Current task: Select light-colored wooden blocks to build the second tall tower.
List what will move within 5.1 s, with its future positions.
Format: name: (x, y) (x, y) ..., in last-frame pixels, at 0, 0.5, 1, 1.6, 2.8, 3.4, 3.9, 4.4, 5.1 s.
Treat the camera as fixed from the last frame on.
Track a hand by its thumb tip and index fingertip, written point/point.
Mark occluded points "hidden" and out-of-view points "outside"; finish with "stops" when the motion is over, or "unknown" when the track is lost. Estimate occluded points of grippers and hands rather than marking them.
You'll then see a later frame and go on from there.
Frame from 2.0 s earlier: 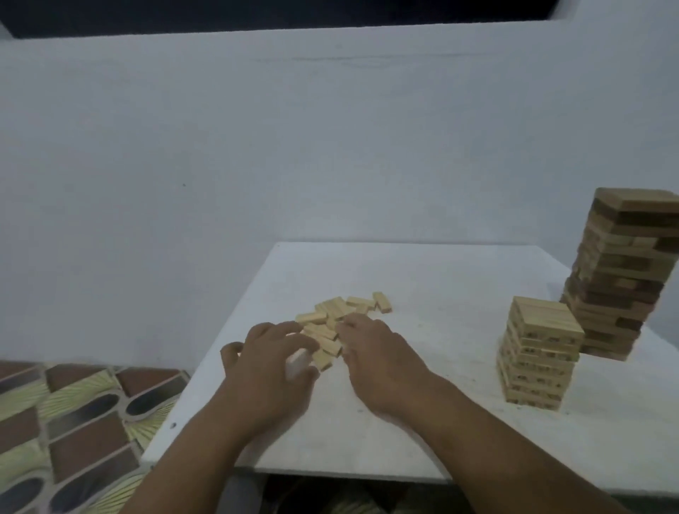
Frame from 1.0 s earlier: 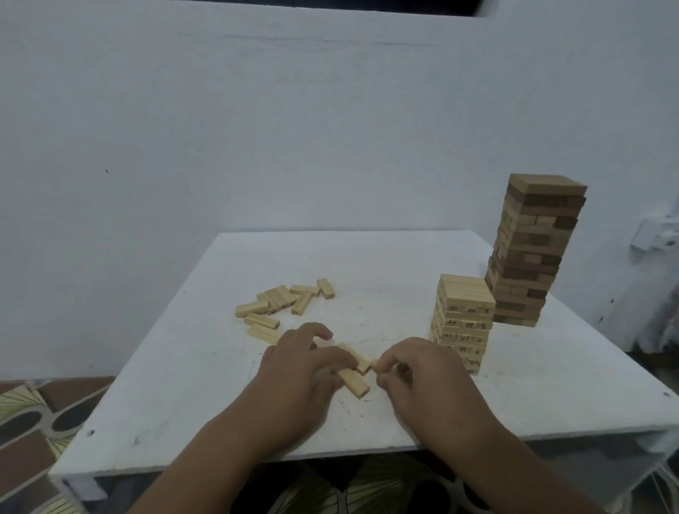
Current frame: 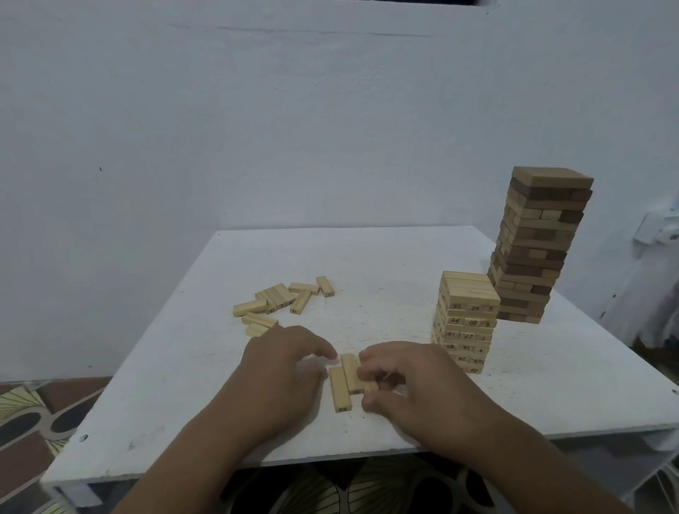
row of three light wooden blocks: (350, 380) (356, 376) (423, 282) (478, 273) (473, 281) stops
row of three light wooden blocks: (260, 324) (260, 324) (260, 324) (260, 324) hidden (266, 338) (320, 375) (361, 387) (365, 391)
left hand: (328, 361)/(338, 355) (351, 403)/(350, 360) (409, 309)/(397, 262) (473, 287)/(452, 239) (344, 289)/(348, 273) (261, 343)/(278, 343) (298, 378)/(313, 380) (341, 393)/(354, 388) (346, 406)/(357, 384)
right hand: (360, 398)/(354, 378) (350, 390)/(340, 352) (415, 307)/(417, 250) (477, 284)/(470, 240) (379, 287)/(371, 247) (296, 310)/(293, 311) (334, 379)/(331, 375) (383, 401)/(372, 401) (371, 419)/(376, 380)

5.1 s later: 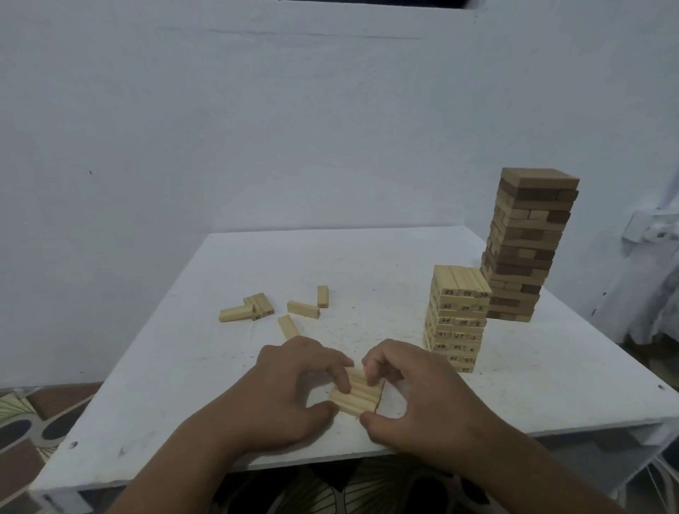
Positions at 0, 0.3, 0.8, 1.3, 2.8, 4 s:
row of three light wooden blocks: (358, 392) (358, 375) (461, 243) (465, 262) (464, 277) (464, 277)
row of three light wooden blocks: (303, 309) (303, 309) (303, 309) (303, 309) (293, 313) (364, 381)
left hand: (339, 407)/(349, 385) (341, 389)/(333, 349) (441, 264)/(397, 213) (446, 273)/(409, 230) (276, 339)/(275, 336) (367, 410)/(356, 368)
right hand: (364, 420)/(368, 380) (376, 398)/(376, 368) (467, 272)/(488, 238) (474, 284)/(497, 247) (310, 309)/(302, 301) (369, 402)/(355, 361)

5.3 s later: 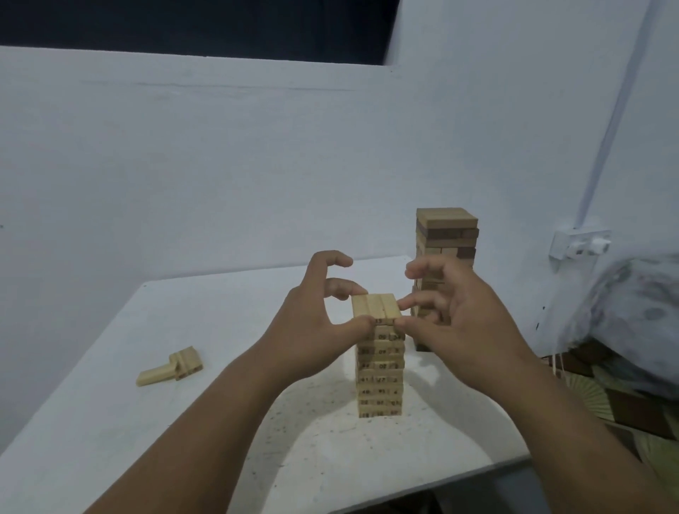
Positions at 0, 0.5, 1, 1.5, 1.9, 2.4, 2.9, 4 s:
row of three light wooden blocks: (174, 367) (174, 367) (175, 366) (190, 398) (295, 458) (297, 452) (289, 456) (285, 422)
left hand: (371, 321)/(353, 267) (333, 306)/(315, 255) (151, 387)/(170, 363) (163, 396)/(180, 408) (269, 460)/(288, 456) (264, 447)/(282, 461) (267, 473)/(286, 450) (267, 451)/(247, 409)
right hand: (393, 325)/(404, 272) (384, 309)/(392, 264) (200, 369)/(187, 346) (214, 401)/(210, 410) (302, 463)/(298, 455) (267, 491)/(303, 469) (296, 480)/(299, 457) (299, 441)/(293, 402)

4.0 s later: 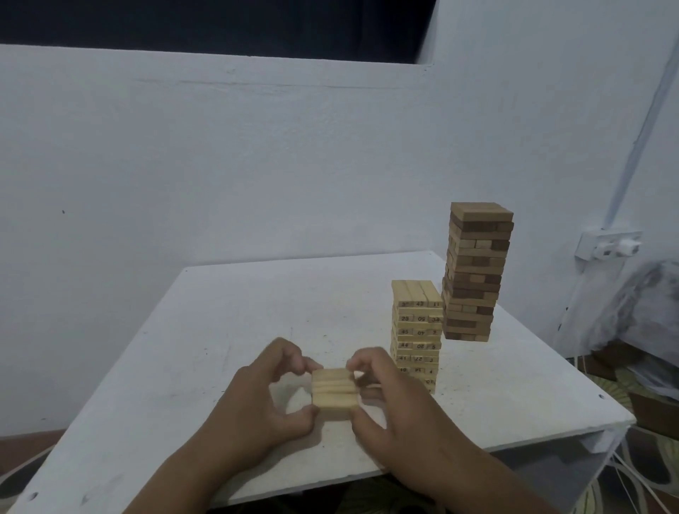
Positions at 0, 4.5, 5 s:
row of three light wooden blocks: (335, 389) (414, 288) (414, 288)

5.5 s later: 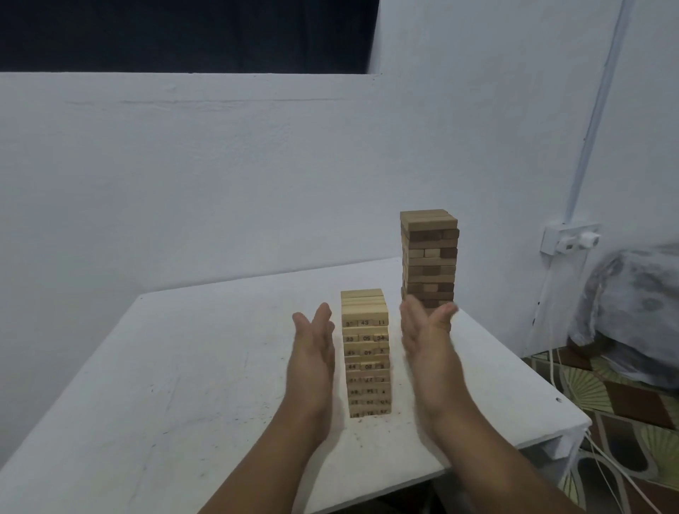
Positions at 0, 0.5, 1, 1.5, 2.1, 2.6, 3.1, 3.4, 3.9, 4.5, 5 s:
left hand: (303, 314)/(334, 303) (312, 305)/(368, 343) (326, 311)/(379, 345) (319, 301)/(370, 331) (327, 301)/(375, 328) (334, 307)/(379, 339) (328, 303)/(375, 330) (330, 305)/(375, 332) (330, 309)/(374, 330) (313, 298)/(350, 289) (322, 299)/(372, 294)
right hand: (442, 302)/(399, 292) (388, 357)/(345, 424) (388, 349)/(337, 407) (390, 332)/(331, 399) (388, 329)/(325, 392) (393, 322)/(324, 380) (397, 313)/(325, 383) (402, 310)/(327, 373) (400, 308)/(325, 376) (427, 292)/(390, 289) (404, 289)/(360, 292)

